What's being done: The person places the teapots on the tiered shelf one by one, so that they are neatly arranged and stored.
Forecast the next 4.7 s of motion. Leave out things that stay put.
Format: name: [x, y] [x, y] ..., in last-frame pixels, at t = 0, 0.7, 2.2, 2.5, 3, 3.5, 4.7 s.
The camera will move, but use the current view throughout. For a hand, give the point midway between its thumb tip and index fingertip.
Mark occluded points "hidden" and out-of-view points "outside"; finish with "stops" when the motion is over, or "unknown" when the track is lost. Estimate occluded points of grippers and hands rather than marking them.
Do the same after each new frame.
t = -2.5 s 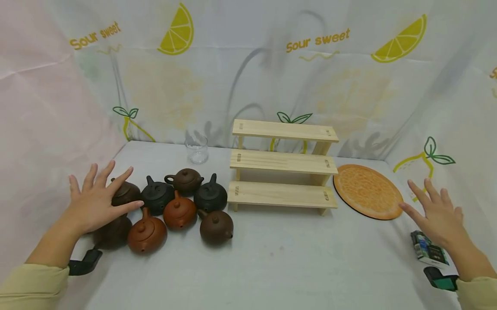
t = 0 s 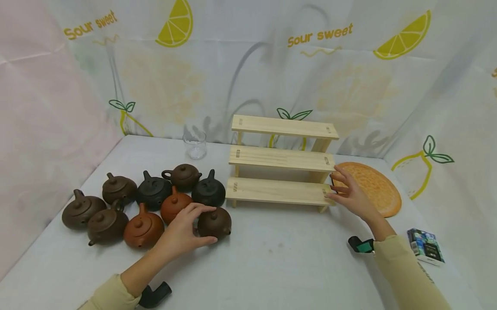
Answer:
round brown clay teapot: [214, 223] [215, 224] [239, 190] [249, 178] [262, 157] [278, 136] [295, 124]
left hand: [213, 226] [217, 225] [242, 190] [250, 176] [259, 153] [275, 132] [295, 120]

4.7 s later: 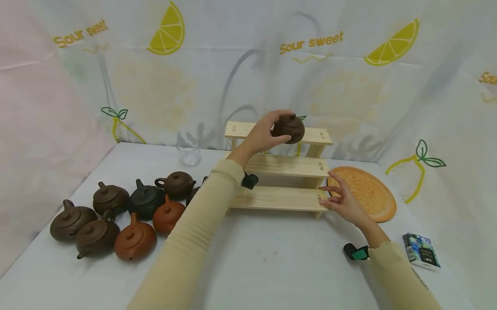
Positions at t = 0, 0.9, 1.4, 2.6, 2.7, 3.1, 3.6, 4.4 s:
round brown clay teapot: [288, 129] [310, 130] stops
black clay teapot: [193, 196] [193, 196] [193, 196] [193, 196] [193, 196] [193, 196] [193, 196] [201, 204]
left hand: [289, 126] [312, 132] [311, 131] [245, 156] [238, 157] [217, 169] [205, 189] [207, 199]

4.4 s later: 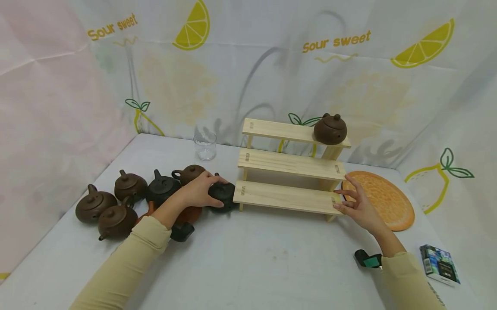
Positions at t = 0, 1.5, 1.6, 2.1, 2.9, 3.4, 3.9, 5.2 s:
black clay teapot: [220, 195] [217, 174] [220, 171] [242, 163] [281, 135] [292, 125] [298, 126] [296, 125]
left hand: [221, 194] [219, 174] [221, 171] [243, 162] [283, 136] [294, 125] [300, 123] [285, 129]

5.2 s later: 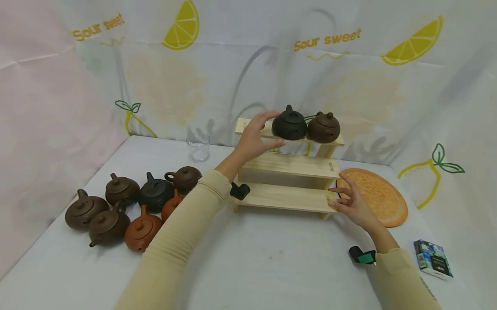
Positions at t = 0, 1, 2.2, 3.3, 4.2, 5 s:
small dark brown clay teapot: [186, 179] [186, 179] [190, 179] [214, 142] [252, 118] [254, 119]
left hand: [278, 128] [211, 147] [189, 181] [215, 145] [250, 119] [255, 113]

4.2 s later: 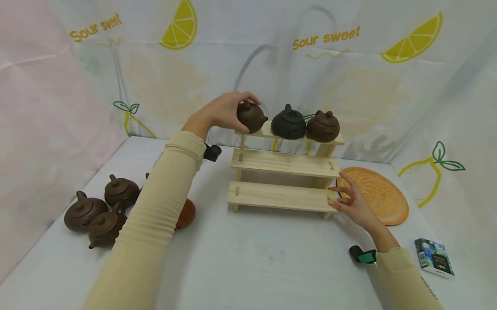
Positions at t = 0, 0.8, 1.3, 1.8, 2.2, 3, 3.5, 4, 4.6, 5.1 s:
small red clay teapot: [186, 213] [186, 213] [186, 213] [186, 213] [186, 213] [186, 213] [186, 213] [186, 213] [175, 214] [178, 214]
left hand: [248, 119] [253, 112] [253, 115] [252, 115] [253, 117] [229, 125] [194, 156] [180, 191] [178, 217] [183, 217]

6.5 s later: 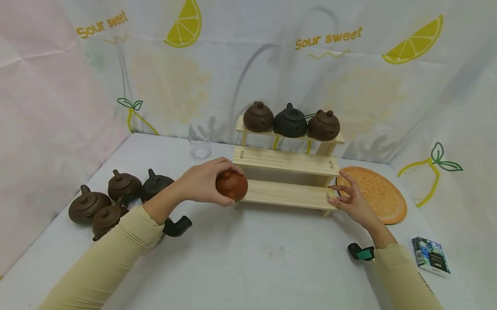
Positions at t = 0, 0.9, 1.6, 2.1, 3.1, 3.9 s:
small red clay teapot: [231, 184] [287, 170] [313, 163] [322, 161] stops
left hand: [233, 189] [290, 173] [318, 164] [326, 162] [325, 159] [284, 170]

